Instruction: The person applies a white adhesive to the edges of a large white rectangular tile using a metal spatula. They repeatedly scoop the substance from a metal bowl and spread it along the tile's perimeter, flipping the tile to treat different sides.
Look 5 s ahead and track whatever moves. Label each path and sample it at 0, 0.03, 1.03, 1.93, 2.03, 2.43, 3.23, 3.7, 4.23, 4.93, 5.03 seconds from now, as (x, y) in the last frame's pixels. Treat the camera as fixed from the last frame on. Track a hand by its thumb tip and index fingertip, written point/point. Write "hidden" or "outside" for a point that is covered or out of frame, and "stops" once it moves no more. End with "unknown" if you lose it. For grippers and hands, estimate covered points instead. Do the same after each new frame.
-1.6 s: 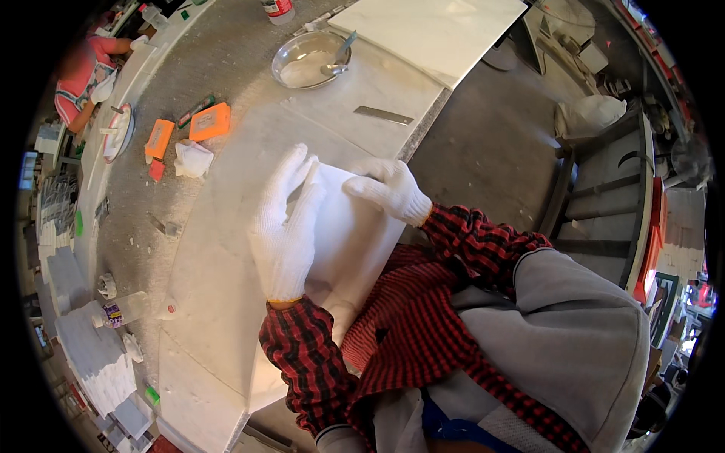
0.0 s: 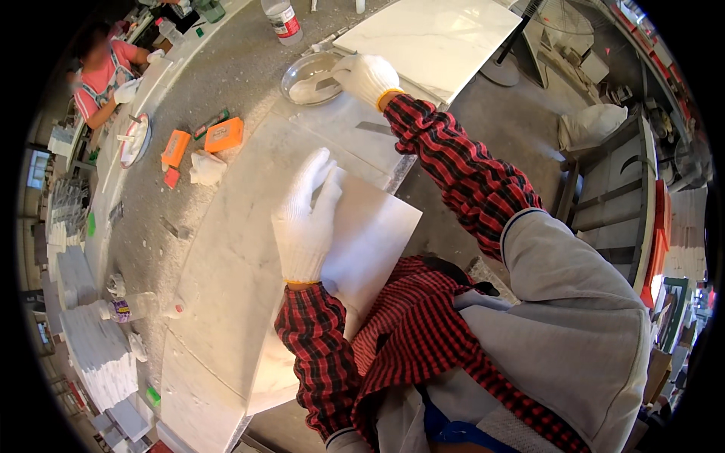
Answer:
large white rectangular tile: (331, 283) (330, 283) (332, 287) (334, 291) (334, 292) (334, 292) (334, 290) (332, 291) (326, 298) (320, 308) (316, 310)
flat metal spatula blade: (327, 83) (326, 82) (358, 112) (365, 155) (365, 156) (365, 158) (366, 158) (365, 155) (361, 131) (330, 90) (317, 98)
left hand: (334, 179)/(321, 157) (335, 180)/(321, 157) (334, 180)/(316, 154) (332, 180)/(315, 149) (333, 181)/(315, 150) (334, 182)/(315, 153) (334, 182)/(315, 152) (335, 182)/(316, 151) (337, 178)/(323, 151) (353, 162)/(342, 138) (344, 166)/(333, 144)
right hand: (338, 74)/(337, 73) (337, 75)/(336, 74) (377, 107)/(371, 111) (390, 144)/(379, 146) (389, 145)/(378, 147) (391, 148)/(378, 147) (388, 149)/(380, 140) (395, 142)/(383, 142) (394, 117)/(384, 117) (321, 84)/(332, 75) (299, 92)/(320, 78)

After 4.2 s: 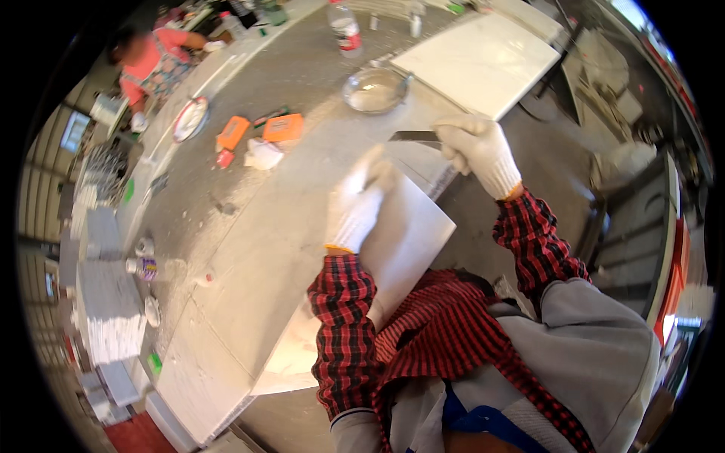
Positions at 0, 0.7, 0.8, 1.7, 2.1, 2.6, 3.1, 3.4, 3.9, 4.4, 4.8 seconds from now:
large white rectangular tile: (360, 283) (350, 297) (345, 299) (350, 311) (346, 311) (344, 311) (350, 298) (359, 286) stops
flat metal spatula blade: (415, 136) (385, 104) (374, 108) (381, 104) stops
small white glue bottle: (203, 279) (203, 279) (203, 279) (203, 279) (210, 273) (183, 254) (320, 117) (422, 141) (433, 159) stops
left hand: (388, 176)/(377, 152) (403, 165)/(394, 144) (394, 168)/(386, 148) (419, 166)/(405, 157) (406, 181)/(393, 172) (402, 181)/(389, 175) (395, 175)/(388, 151) (386, 177)/(378, 151) stops
right hand: (442, 130)/(433, 129) (377, 97)/(387, 91) (359, 101)/(377, 91) (235, 266)/(214, 247) (229, 277)/(212, 267) (204, 257)/(200, 245) (346, 133)/(339, 124) (431, 151)/(421, 147) (439, 155)/(430, 155) (437, 161)/(429, 154) (440, 157)/(429, 149)

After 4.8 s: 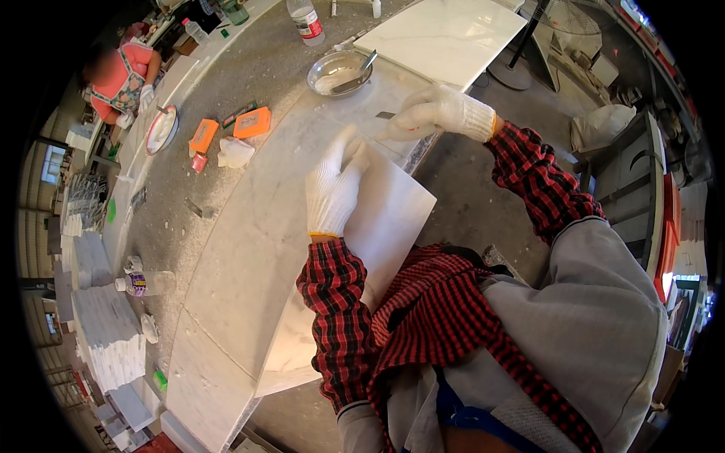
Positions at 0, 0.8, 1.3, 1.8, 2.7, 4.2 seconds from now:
large white rectangular tile: (347, 267) (346, 268) (346, 269) (345, 269) (339, 286) (339, 281)
small white glue bottle: (398, 130) (393, 130) (391, 129) (389, 129) (373, 99) (220, 261)
left hand: (362, 156)/(349, 132) (362, 156)/(345, 131) (362, 156)/(344, 130) (366, 152)/(342, 127) (368, 160)/(343, 133) (357, 164)/(340, 159)
right hand: (411, 129)/(399, 122) (413, 127)/(396, 123) (412, 128)/(394, 123) (408, 128)/(395, 123) (384, 96)/(369, 97) (270, 93)/(261, 83)

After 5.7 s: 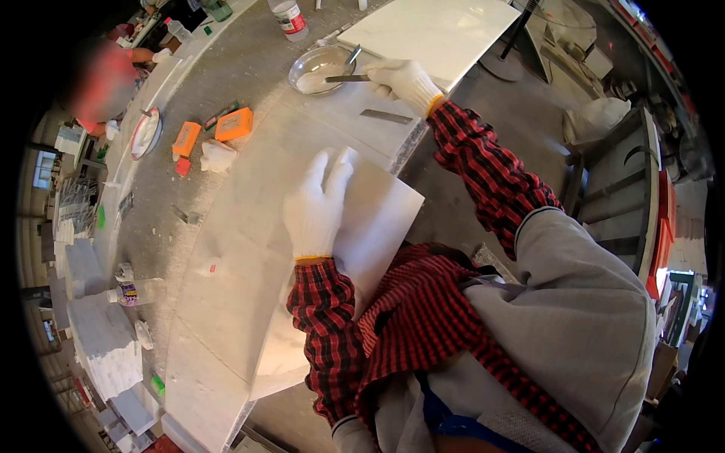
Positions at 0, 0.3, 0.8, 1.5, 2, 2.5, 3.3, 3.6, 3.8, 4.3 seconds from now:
flat metal spatula blade: (348, 78) (372, 104) (373, 129) (379, 127) (383, 114) (337, 72) (364, 87) (378, 120) (377, 129) (380, 134)
right hand: (372, 74)/(365, 74) (403, 94)/(394, 95) (406, 114)/(393, 114) (413, 116)/(401, 112) (415, 106)/(407, 101) (355, 63)/(350, 65) (390, 83)/(382, 83) (410, 112)/(397, 113) (409, 119)/(395, 118) (413, 126)/(399, 121)

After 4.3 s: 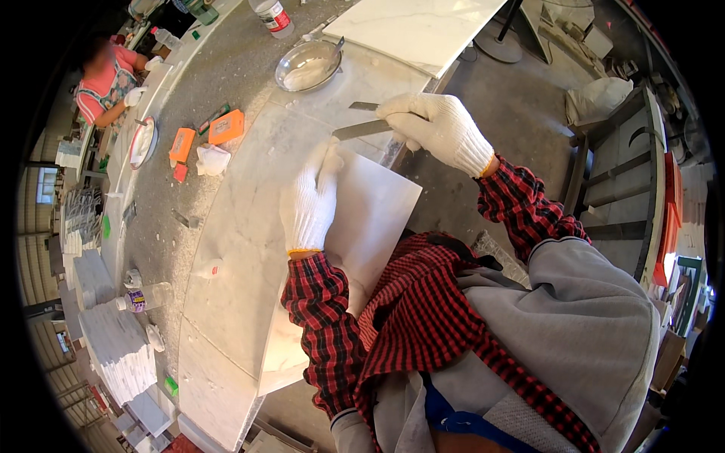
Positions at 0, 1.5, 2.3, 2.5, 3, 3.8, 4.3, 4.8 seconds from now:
large white rectangular tile: (338, 266) (335, 266) (332, 268) (332, 267) (331, 272) (313, 285) (322, 274) (324, 273)
flat metal spatula blade: (362, 129) (363, 125) (328, 101) (334, 133) (322, 119) (251, 172) (250, 172) (264, 156)
left hand: (333, 160)/(324, 149) (334, 159)/(326, 149) (292, 157)/(282, 151) (282, 158)/(269, 147) (281, 159)/(267, 150) (254, 319)/(235, 327) (299, 373)/(303, 367) (276, 386)/(274, 381)
right hand: (397, 118)/(384, 113) (397, 115)/(385, 113) (358, 83)/(348, 86) (364, 116)/(355, 119) (346, 104)/(340, 99) (283, 184)/(267, 180) (282, 186)/(266, 181) (290, 173)/(276, 164)

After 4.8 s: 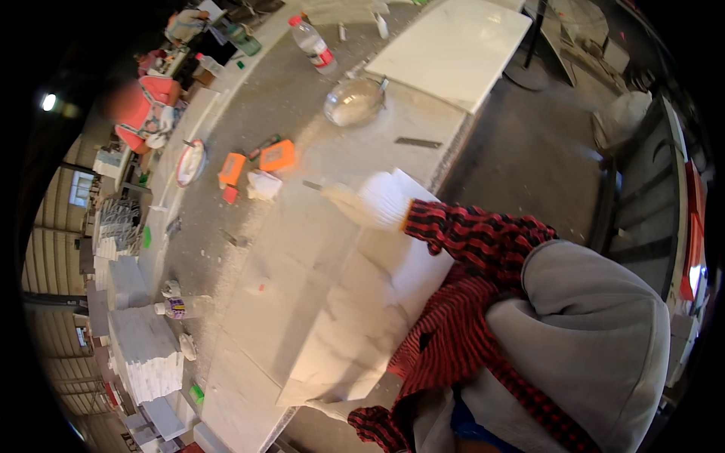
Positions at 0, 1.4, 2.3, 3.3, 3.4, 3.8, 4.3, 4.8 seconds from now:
large white rectangular tile: (367, 297) (386, 281) (386, 274) (384, 274) (383, 277) (387, 272) stops
flat metal spatula blade: (315, 186) (416, 140) (386, 176) (372, 107) stops
flat metal scraper blade: (418, 143) (418, 143) (418, 143) (418, 143) (418, 143) (423, 148) (412, 127) (388, 169)
left hand: (308, 404)/(306, 399) (374, 230)/(355, 256) (377, 230)/(358, 259) stops
right hand: (340, 203)/(326, 193) (425, 139)/(416, 131) (383, 166)/(376, 178) (373, 102)/(362, 91) (405, 111)/(394, 97) (452, 162)/(436, 151) (433, 124)/(426, 126) (386, 154)/(383, 162)

